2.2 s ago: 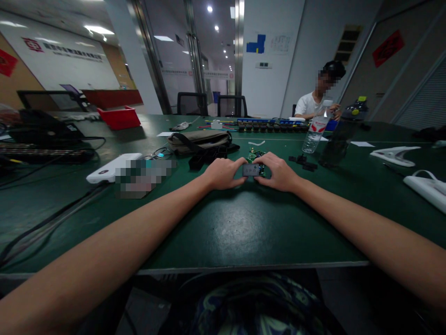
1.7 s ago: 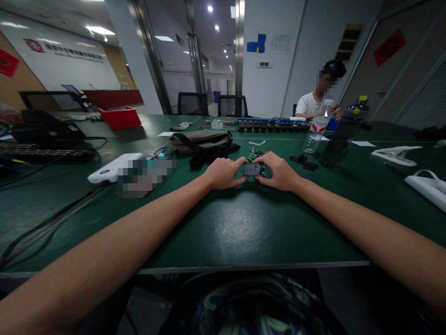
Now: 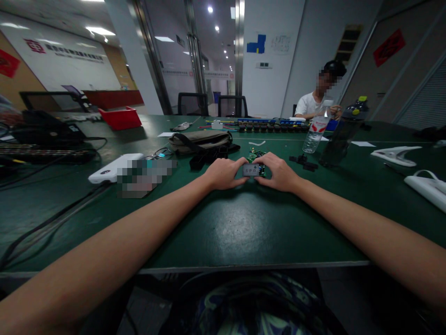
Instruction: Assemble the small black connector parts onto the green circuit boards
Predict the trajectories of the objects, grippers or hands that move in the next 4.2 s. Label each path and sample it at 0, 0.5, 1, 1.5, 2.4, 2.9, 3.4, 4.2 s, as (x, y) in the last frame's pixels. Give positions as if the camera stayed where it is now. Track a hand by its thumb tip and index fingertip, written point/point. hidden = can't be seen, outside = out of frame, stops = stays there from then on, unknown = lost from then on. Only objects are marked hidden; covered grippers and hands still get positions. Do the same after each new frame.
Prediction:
black plastic connector housing: (252, 169) (250, 166) (242, 166) (242, 167) (243, 167) (244, 171) (244, 175) (244, 175)
small green circuit board: (262, 169) (261, 167) (259, 170) (259, 166) (257, 166) (257, 165) (252, 169) (251, 167)

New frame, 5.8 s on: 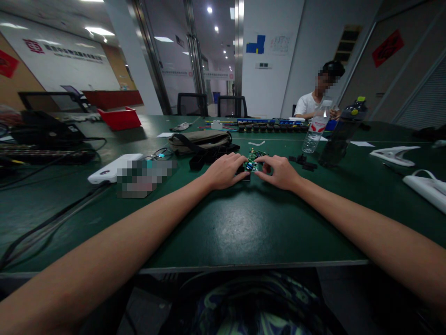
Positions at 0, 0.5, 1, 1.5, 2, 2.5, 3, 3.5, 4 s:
small green circuit board: (252, 166) (256, 159) (259, 153) (254, 162) (251, 167) (253, 169) (250, 169) stops
left hand: (249, 174)/(247, 166) (224, 158)/(225, 157) (243, 173)/(242, 167) (243, 177)/(242, 166) (250, 175)/(246, 168) (252, 176)/(249, 167) stops
right hand: (255, 174)/(253, 165) (258, 166)/(257, 158) (263, 160)/(264, 153) (258, 169)/(255, 161) (255, 174)/(252, 165) (254, 176)/(250, 168) stops

